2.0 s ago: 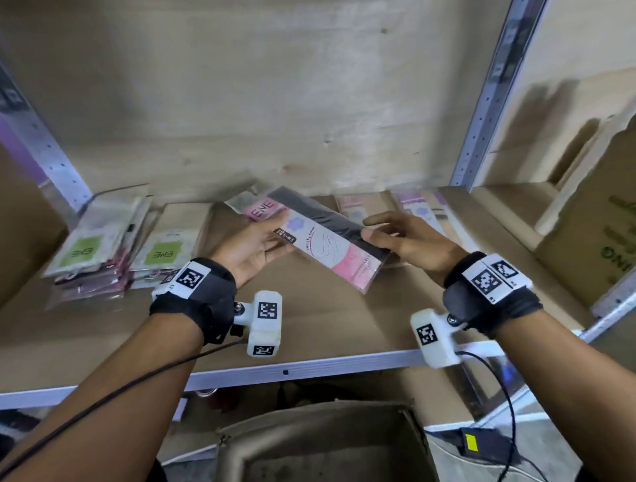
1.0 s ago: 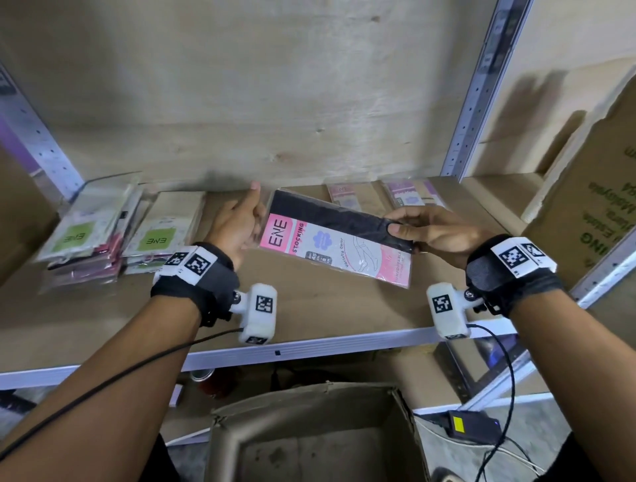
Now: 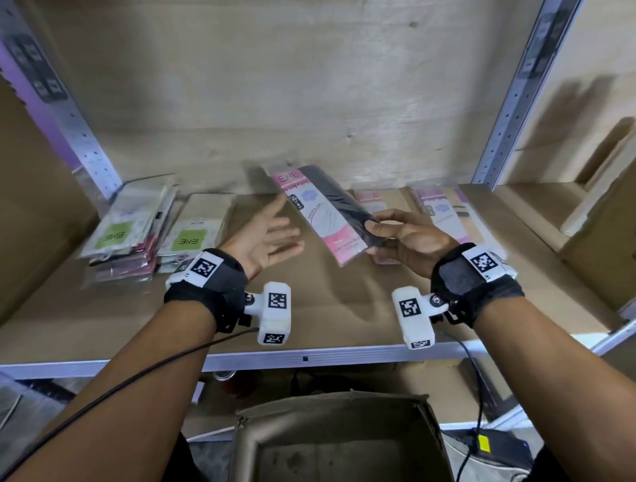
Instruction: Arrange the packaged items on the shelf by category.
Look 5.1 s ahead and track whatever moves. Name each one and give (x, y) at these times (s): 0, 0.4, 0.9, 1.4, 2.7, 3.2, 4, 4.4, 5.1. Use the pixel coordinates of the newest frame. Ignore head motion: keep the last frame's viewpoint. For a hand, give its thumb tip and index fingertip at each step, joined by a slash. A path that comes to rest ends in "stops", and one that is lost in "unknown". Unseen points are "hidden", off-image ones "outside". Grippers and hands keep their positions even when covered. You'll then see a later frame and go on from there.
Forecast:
pink pack of black stockings: (324, 212) (312, 229) (314, 243) (321, 232) (322, 211) stops
green pack of pink socks: (198, 225) (198, 225) (198, 225) (198, 225) (184, 224) (193, 229) (276, 212) (312, 254) (319, 253)
left hand: (287, 197)/(292, 222) (302, 254)/(300, 243) (305, 260)/(292, 250) (317, 251)/(305, 235) (146, 224)/(150, 230) (162, 249)/(178, 223) (252, 193)/(253, 196) (258, 194)/(265, 204) (252, 188)/(266, 208)
right hand: (365, 227)/(371, 221) (340, 251)/(349, 245) (344, 263)/(350, 272) (341, 249)/(347, 241) (188, 234)/(221, 239) (230, 239)/(238, 240) (310, 229)/(307, 233) (337, 252)/(331, 253) (348, 249)/(341, 257)

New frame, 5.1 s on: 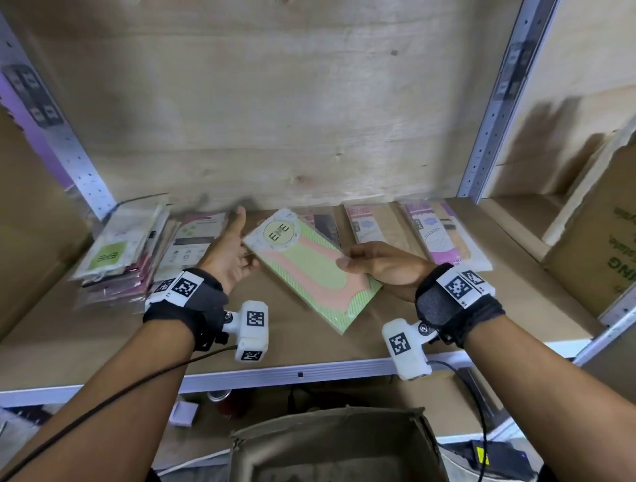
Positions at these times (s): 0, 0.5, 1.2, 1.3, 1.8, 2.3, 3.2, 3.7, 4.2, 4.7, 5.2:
green pack of pink socks: (311, 269) (267, 237) (244, 249) (244, 248) (240, 248) (246, 248) stops
pink pack of black stockings: (189, 246) (189, 246) (189, 246) (189, 246) (189, 246) (191, 250) (177, 220) (263, 251) (289, 270) (294, 278) (295, 269)
left hand: (246, 208)/(259, 226) (255, 247)/(254, 250) (244, 265)/(231, 266) (245, 263)/(222, 264) (239, 256)/(227, 260) (144, 232)/(159, 231) (177, 197)/(190, 217) (249, 236)/(253, 235) (220, 222)/(227, 237) (217, 229)/(219, 247) (231, 214)/(243, 225)
right hand: (340, 264)/(333, 273) (287, 254)/(299, 247) (258, 260)/(281, 245) (260, 259)/(283, 243) (264, 258)/(282, 243) (197, 256)/(218, 255) (230, 246)/(223, 233) (297, 252)/(296, 248) (329, 263)/(319, 259) (332, 270)/(322, 264) (342, 265)/(343, 268)

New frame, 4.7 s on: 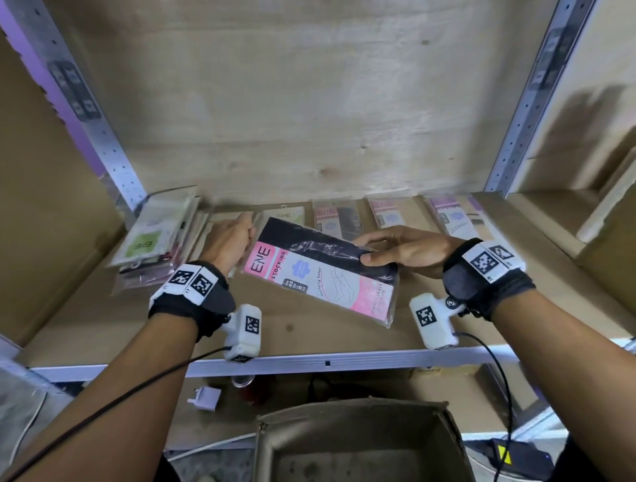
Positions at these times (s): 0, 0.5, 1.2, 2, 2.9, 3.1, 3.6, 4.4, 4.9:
pink pack of black stockings: (322, 268) (323, 260) (337, 230) (338, 222) (342, 214) stops
green pack of beige socks: (217, 221) (217, 221) (217, 221) (217, 221) (217, 221) (217, 221) (217, 221) (246, 229) (314, 181)
left hand: (247, 219)/(249, 237) (261, 205)/(272, 216) (253, 200)/(286, 230) (328, 258)/(321, 249) (286, 227)/(278, 232) (227, 225)/(230, 227) (154, 227)/(167, 231) (226, 245)/(228, 215) (298, 207)/(277, 227)
right hand: (360, 261)/(350, 256) (371, 256)/(370, 260) (376, 237)/(381, 239) (359, 242)/(369, 237) (350, 231)/(348, 228) (298, 235)/(296, 236) (211, 243)/(226, 233) (283, 213)/(276, 207) (338, 205)/(340, 214)

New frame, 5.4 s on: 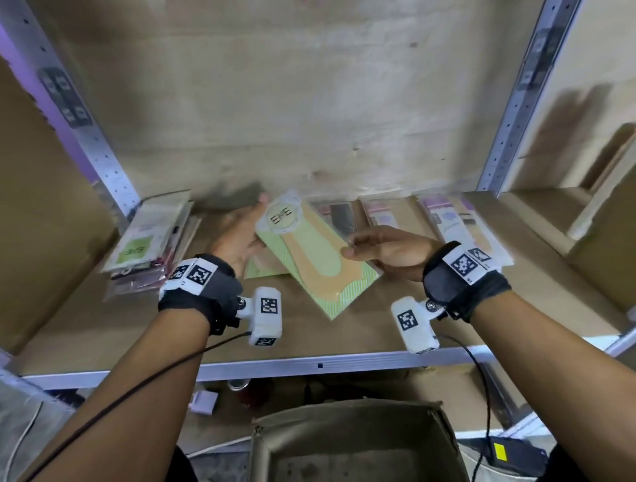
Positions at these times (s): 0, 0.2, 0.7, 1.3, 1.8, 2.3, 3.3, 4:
green pack of beige socks: (316, 254) (309, 267) (303, 221) (269, 224) (274, 240) (273, 233) stops
green pack of white socks: (146, 233) (146, 233) (146, 233) (146, 233) (146, 233) (146, 233) (162, 225) (283, 200)
left hand: (266, 195)/(274, 208) (265, 202)/(271, 218) (270, 207)/(272, 220) (255, 253)/(254, 249) unknown
right hand: (342, 253)/(355, 261) (336, 266)/(348, 274) (323, 235)/(326, 238) (276, 242)/(297, 227) (288, 238)/(299, 215) (278, 232)/(284, 225) (176, 232)/(193, 230) (326, 212)/(318, 212)

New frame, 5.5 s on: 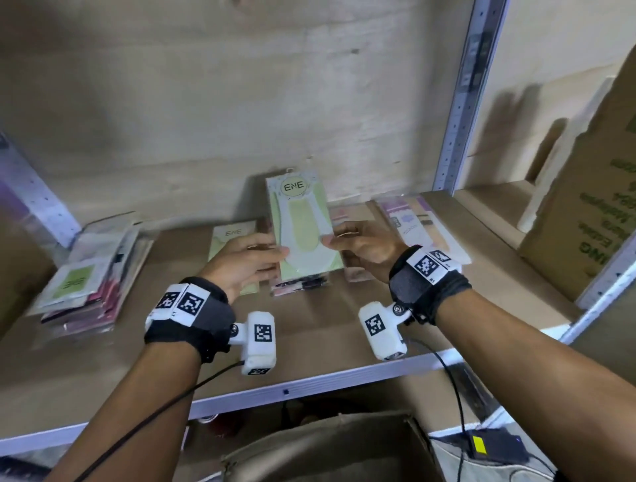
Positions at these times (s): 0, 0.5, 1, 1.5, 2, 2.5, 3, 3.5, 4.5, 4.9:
green pack of white socks: (303, 225) (202, 244) (186, 267) (181, 271) (74, 310) stops
green pack of grey socks: (84, 269) (84, 269) (84, 269) (84, 269) (84, 269) (63, 264) (110, 260) (204, 232) (279, 288) (240, 233)
left hand: (290, 252)/(285, 242) (216, 265)/(208, 261) (213, 277)/(205, 272) (215, 279)/(206, 273) (52, 254)/(56, 259) (62, 288)/(78, 293) (102, 279)/(107, 265) (193, 240)/(189, 255) (221, 236)/(235, 244) (243, 263)/(244, 260)
right hand: (322, 242)/(324, 242) (235, 257)/(259, 242) (242, 265)/(261, 233) (243, 270)/(254, 244) (156, 254)/(160, 253) (107, 287)/(107, 279) (153, 232)/(146, 237) (252, 231)/(250, 230) (324, 297)/(315, 291) (265, 255)/(265, 254)

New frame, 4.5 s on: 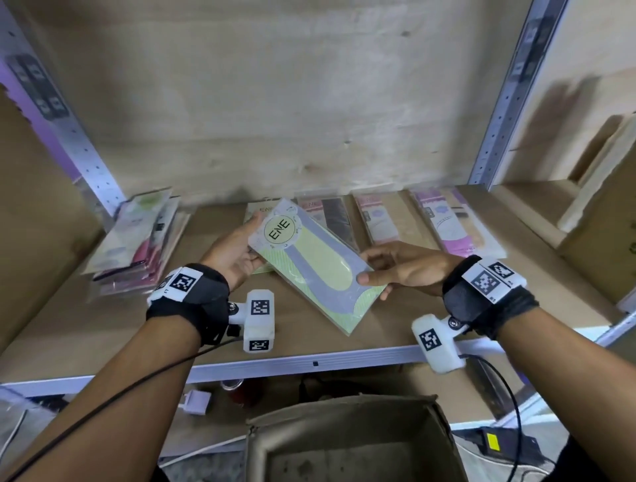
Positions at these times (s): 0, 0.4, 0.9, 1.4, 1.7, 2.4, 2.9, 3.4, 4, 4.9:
green pack of grey socks: (317, 264) (281, 209) (250, 224) (254, 235) (253, 235) (249, 217) stops
green pack of grey socks: (129, 231) (129, 231) (129, 231) (129, 231) (129, 231) (129, 231) (124, 236) (164, 242) (171, 221) (247, 207)
pink and white stocking pack: hidden hidden hidden hidden hidden (141, 254) (170, 269) (199, 284) (187, 262) (157, 231)
left hand: (261, 212)/(272, 221) (281, 239)/(280, 237) (253, 253)/(240, 255) (253, 256)/(243, 254) (252, 251)/(239, 249) (90, 257)/(83, 251) (95, 260)/(108, 270) (147, 240)/(145, 242) (162, 219)/(165, 212) (239, 232)/(245, 232)
right hand: (359, 278)/(348, 272) (302, 232)/(301, 232) (269, 247)/(290, 227) (267, 258)/(288, 233) (270, 260)/(286, 235) (143, 229)/(129, 222) (153, 257)/(169, 238) (214, 252)/(224, 241) (211, 257)/(214, 239) (268, 232)/(281, 224)

